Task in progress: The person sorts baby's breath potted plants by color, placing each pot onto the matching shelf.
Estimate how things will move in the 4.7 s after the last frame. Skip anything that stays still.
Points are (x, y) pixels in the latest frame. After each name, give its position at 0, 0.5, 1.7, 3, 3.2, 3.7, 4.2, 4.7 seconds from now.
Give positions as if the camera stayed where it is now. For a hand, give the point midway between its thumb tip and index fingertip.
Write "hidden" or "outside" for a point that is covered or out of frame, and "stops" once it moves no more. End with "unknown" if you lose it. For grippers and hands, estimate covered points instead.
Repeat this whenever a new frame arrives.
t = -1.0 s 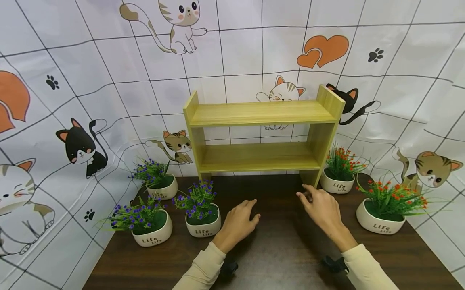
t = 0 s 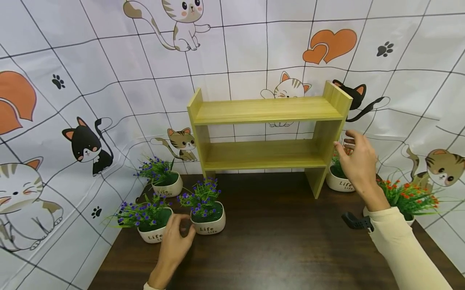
white pot with purple flowers: (206, 213) (207, 214) (212, 212) (260, 182) (267, 177) (281, 167) (294, 159) (301, 153)
left hand: (192, 220) (196, 216) (206, 213) (252, 185) (259, 180) (273, 171) (285, 162) (290, 156)

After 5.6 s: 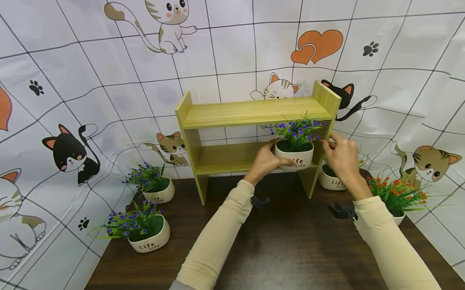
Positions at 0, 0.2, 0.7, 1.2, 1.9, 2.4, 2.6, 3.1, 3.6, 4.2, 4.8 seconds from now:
left hand: (285, 149) (285, 147) (287, 145) (287, 143) (287, 143) (279, 144) (275, 146) (254, 156) (208, 165) (147, 179) (101, 201)

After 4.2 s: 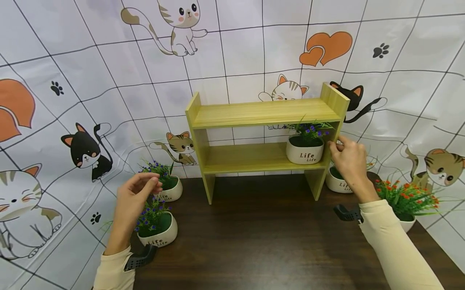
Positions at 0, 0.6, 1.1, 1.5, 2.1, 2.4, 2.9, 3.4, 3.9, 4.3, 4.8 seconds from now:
white pot with purple flowers: (155, 225) (155, 225) (155, 225) (155, 225) (156, 225) (157, 224) (163, 220) (181, 209) (209, 197) (226, 189) (246, 174)
left hand: (157, 177) (113, 197) (115, 215) (130, 230) (148, 231) (155, 234) (155, 231) (172, 215) (205, 203) (223, 194) (243, 179)

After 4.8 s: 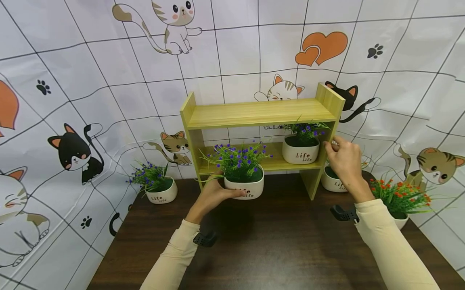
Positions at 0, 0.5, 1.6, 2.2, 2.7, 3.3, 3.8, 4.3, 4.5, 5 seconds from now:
white pot with purple flowers: (243, 175) (256, 163) (260, 150) (261, 145) stops
left hand: (239, 180) (251, 165) (257, 157) (254, 146) (255, 146) (252, 148) (229, 155) (197, 164) (181, 169) (150, 182)

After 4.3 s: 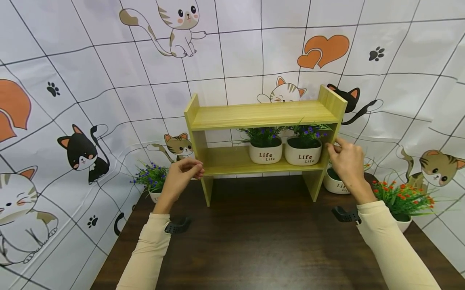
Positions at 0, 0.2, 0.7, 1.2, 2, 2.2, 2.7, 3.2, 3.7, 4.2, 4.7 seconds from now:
white pot with purple flowers: (155, 184) (155, 184) (155, 184) (155, 184) (155, 184) (163, 185) (165, 186) (166, 186) (164, 184) (165, 179) (167, 175)
left hand: (200, 165) (185, 169) (154, 183) (134, 191) (149, 191) (153, 190) (158, 190) (160, 188) (158, 186) (159, 180) (163, 178)

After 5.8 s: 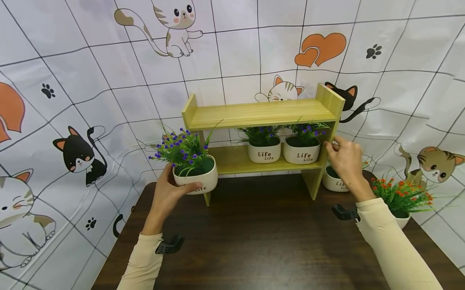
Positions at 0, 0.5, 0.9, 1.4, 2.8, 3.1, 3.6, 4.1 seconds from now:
white pot with purple flowers: (193, 168) (213, 159) (220, 155) (223, 151) stops
left hand: (190, 171) (207, 161) (216, 156) (219, 153) (216, 147) (213, 146) (200, 156) (197, 149)

